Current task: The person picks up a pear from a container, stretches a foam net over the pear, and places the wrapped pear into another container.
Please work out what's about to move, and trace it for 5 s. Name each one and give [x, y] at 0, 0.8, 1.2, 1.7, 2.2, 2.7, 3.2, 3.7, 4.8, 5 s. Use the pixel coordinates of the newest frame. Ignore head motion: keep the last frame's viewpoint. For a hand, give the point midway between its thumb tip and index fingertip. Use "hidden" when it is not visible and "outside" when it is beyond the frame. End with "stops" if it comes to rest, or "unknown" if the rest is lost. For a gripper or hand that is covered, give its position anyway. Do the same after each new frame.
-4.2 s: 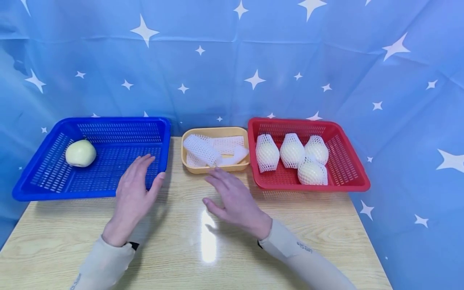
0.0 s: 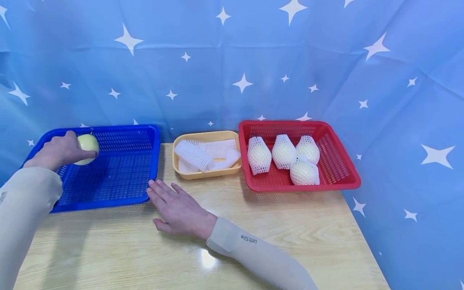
yellow-green pear: [85, 149] [121, 136] [154, 156] [189, 182] [201, 195] [205, 198] stops
left hand: [89, 148] [129, 133] [165, 154] [199, 181] [210, 194] [213, 198] [214, 199] [214, 199] [194, 194] [193, 195]
right hand: [155, 205] [190, 187] [210, 184] [222, 185] [221, 190] [219, 194] [219, 195] [219, 195] [208, 154] [207, 156]

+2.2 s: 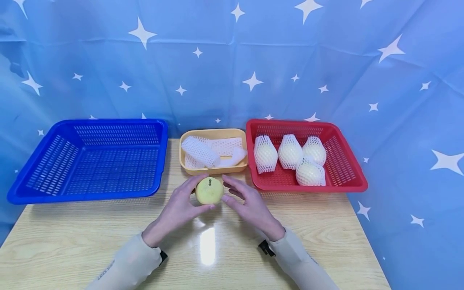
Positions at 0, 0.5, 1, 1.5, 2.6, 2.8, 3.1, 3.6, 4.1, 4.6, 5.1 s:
white foam net sleeve: [200, 151] [200, 151] [200, 151] [200, 151] [200, 151] [200, 151] [199, 151] [201, 144] [204, 156] [207, 168] [215, 181]
left hand: [217, 191] [219, 195] [219, 196] [219, 196] [200, 191] [199, 191] [198, 190] [197, 182] [186, 166] [195, 164] [200, 174]
right hand: [228, 188] [225, 191] [225, 193] [225, 192] [215, 151] [214, 153] [217, 155] [223, 153] [229, 166] [234, 176] [239, 190]

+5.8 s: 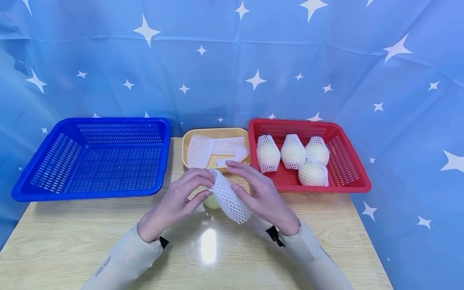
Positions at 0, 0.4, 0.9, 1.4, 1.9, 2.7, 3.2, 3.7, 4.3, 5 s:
white foam net sleeve: [229, 197] [215, 211] [207, 214] [210, 206] [210, 196] [216, 192] [216, 193] [216, 193] [215, 192] [215, 198]
left hand: [218, 190] [220, 190] [220, 187] [210, 180] [207, 177] [209, 179] [207, 182] [204, 185] [207, 188] [205, 191]
right hand: [235, 180] [227, 185] [227, 190] [235, 185] [233, 179] [233, 175] [233, 179] [233, 183] [233, 187] [233, 189]

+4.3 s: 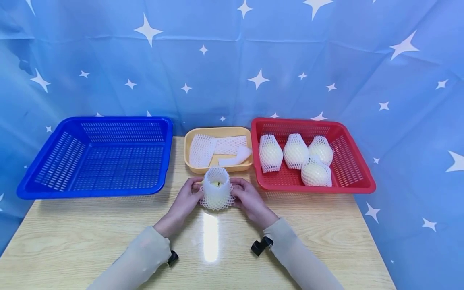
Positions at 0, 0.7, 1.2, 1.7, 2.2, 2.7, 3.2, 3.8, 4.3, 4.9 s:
yellow-green pear: [217, 195] [217, 195] [217, 195] [217, 194] [217, 195] [218, 189] [214, 185] [215, 184] [213, 180] [213, 180]
white foam net sleeve: [217, 192] [217, 198] [217, 197] [217, 195] [217, 194] [218, 188] [214, 183] [215, 182] [213, 179] [213, 178]
left hand: [209, 187] [207, 190] [212, 192] [223, 195] [221, 199] [220, 189] [213, 181] [216, 179] [219, 177] [219, 175]
right hand: [235, 187] [235, 189] [237, 191] [225, 196] [224, 198] [227, 190] [230, 189] [232, 191] [232, 194] [238, 183]

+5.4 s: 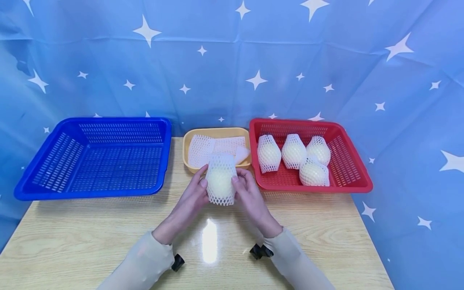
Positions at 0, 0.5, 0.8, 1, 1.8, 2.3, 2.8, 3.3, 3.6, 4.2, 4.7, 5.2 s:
yellow-green pear: [221, 180] [229, 174] [229, 173] [230, 173] [229, 173] [226, 176] [248, 170] [289, 159] [295, 166] [289, 170] stops
white foam net sleeve: [221, 180] [230, 173] [230, 172] [231, 172] [229, 172] [226, 175] [248, 170] [289, 158] [294, 166] [289, 169] stops
left hand: [213, 172] [228, 181] [223, 183] [222, 183] [226, 196] [219, 176] [241, 173] [264, 198] [267, 203] unknown
right hand: [239, 173] [244, 165] [245, 165] [245, 165] [245, 164] [240, 168] [258, 164] [299, 152] [302, 160] [294, 173] [295, 166] unknown

